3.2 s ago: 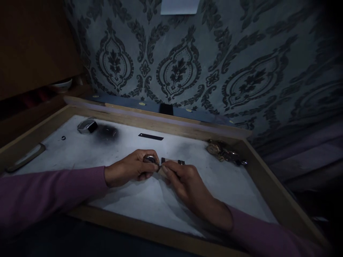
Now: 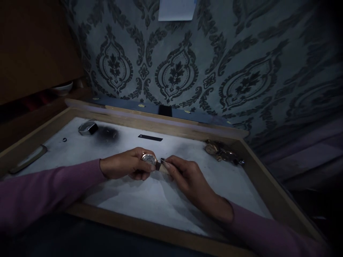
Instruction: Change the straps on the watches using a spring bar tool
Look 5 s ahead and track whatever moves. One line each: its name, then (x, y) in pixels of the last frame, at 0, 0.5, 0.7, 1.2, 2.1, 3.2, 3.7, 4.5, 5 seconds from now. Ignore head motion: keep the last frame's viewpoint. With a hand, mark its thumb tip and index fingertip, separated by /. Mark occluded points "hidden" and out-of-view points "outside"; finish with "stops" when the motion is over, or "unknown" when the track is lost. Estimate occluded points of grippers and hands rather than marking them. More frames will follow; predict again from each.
round metal wristwatch with long tan strap: (149, 161) (148, 146) (142, 137) (140, 134) (149, 182) stops
short tan watch strap with buckle: (171, 161) (171, 161) (171, 161) (171, 161) (171, 161) (170, 162) (173, 164) (167, 166) (166, 167)
left hand: (160, 169)/(154, 169) (157, 153)/(151, 154) (151, 139)/(147, 139) (148, 139)/(144, 137) (149, 181)/(145, 175) (162, 164)/(162, 163) (161, 164)/(160, 163) (160, 166)/(160, 165) (158, 172)/(162, 168)
right hand: (166, 164)/(166, 175) (166, 158)/(164, 167) (164, 162)/(158, 163) (179, 156)/(176, 162) (181, 157)/(179, 162) (176, 164)/(177, 164) (192, 152)/(183, 140) (173, 162)/(167, 161) (171, 167)/(168, 169)

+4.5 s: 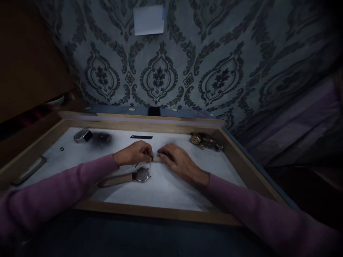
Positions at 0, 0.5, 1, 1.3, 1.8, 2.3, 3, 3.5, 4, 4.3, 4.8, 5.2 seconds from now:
short tan watch strap with buckle: (157, 159) (157, 161) (156, 163) (158, 163) (161, 158) (162, 154) (162, 155) (163, 160) (165, 163) (161, 162) stops
left hand: (150, 160)/(151, 159) (149, 165)/(152, 162) (146, 164)/(152, 165) (150, 166)/(154, 162) (158, 158)/(156, 153) (158, 158)/(157, 151) (159, 147)/(157, 152) (157, 157)/(153, 154) (158, 160)/(154, 157) stops
right hand: (162, 155)/(157, 155) (161, 160)/(158, 162) (161, 162)/(158, 165) (161, 163)/(160, 166) (160, 156)/(162, 161) (159, 154)/(162, 158) (158, 155)/(163, 160) (166, 153)/(163, 151) (162, 153)/(164, 153) (155, 155)/(156, 158) (153, 156)/(156, 160) (153, 157)/(156, 162)

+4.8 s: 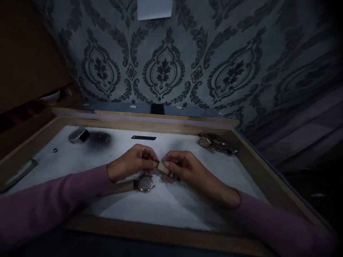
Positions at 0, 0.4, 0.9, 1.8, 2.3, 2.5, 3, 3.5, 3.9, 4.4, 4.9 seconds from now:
round metal wristwatch with long tan strap: (145, 183) (145, 183) (145, 183) (145, 183) (145, 183) (145, 183) (145, 183) (145, 183) (145, 183) (151, 179) (146, 164)
left hand: (160, 166)/(158, 163) (160, 167)/(158, 164) (160, 168)/(158, 166) (161, 168)/(159, 166) (160, 166)/(157, 165) (160, 165)/(157, 165) (161, 165)/(157, 164) (155, 153)/(153, 158) (147, 189)/(141, 178) (153, 186)/(148, 186) (151, 170)/(147, 173)
right hand: (158, 162)/(161, 167) (158, 164)/(161, 169) (157, 165)/(161, 168) (157, 167)/(161, 171) (157, 166)/(158, 174) (157, 165)/(158, 177) (156, 164)/(161, 177) (159, 162)/(163, 175) (159, 165)/(162, 174) stops

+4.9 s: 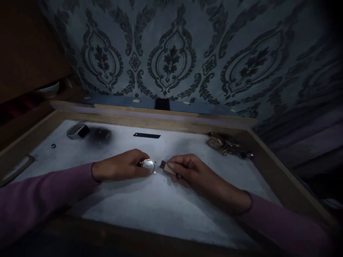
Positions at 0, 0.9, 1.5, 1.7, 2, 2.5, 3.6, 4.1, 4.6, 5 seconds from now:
short tan watch strap with buckle: (168, 168) (165, 173) (165, 172) (165, 172) (166, 173) (165, 173) (165, 173) (165, 174) stops
right hand: (163, 163)/(167, 176) (162, 169)/(167, 182) (163, 168)/(168, 183) (163, 168)/(167, 182) (164, 168)/(167, 183) (164, 168)/(167, 183) (164, 169)/(168, 184) (163, 172)/(170, 186) (162, 173)/(170, 191) (161, 175)/(164, 190)

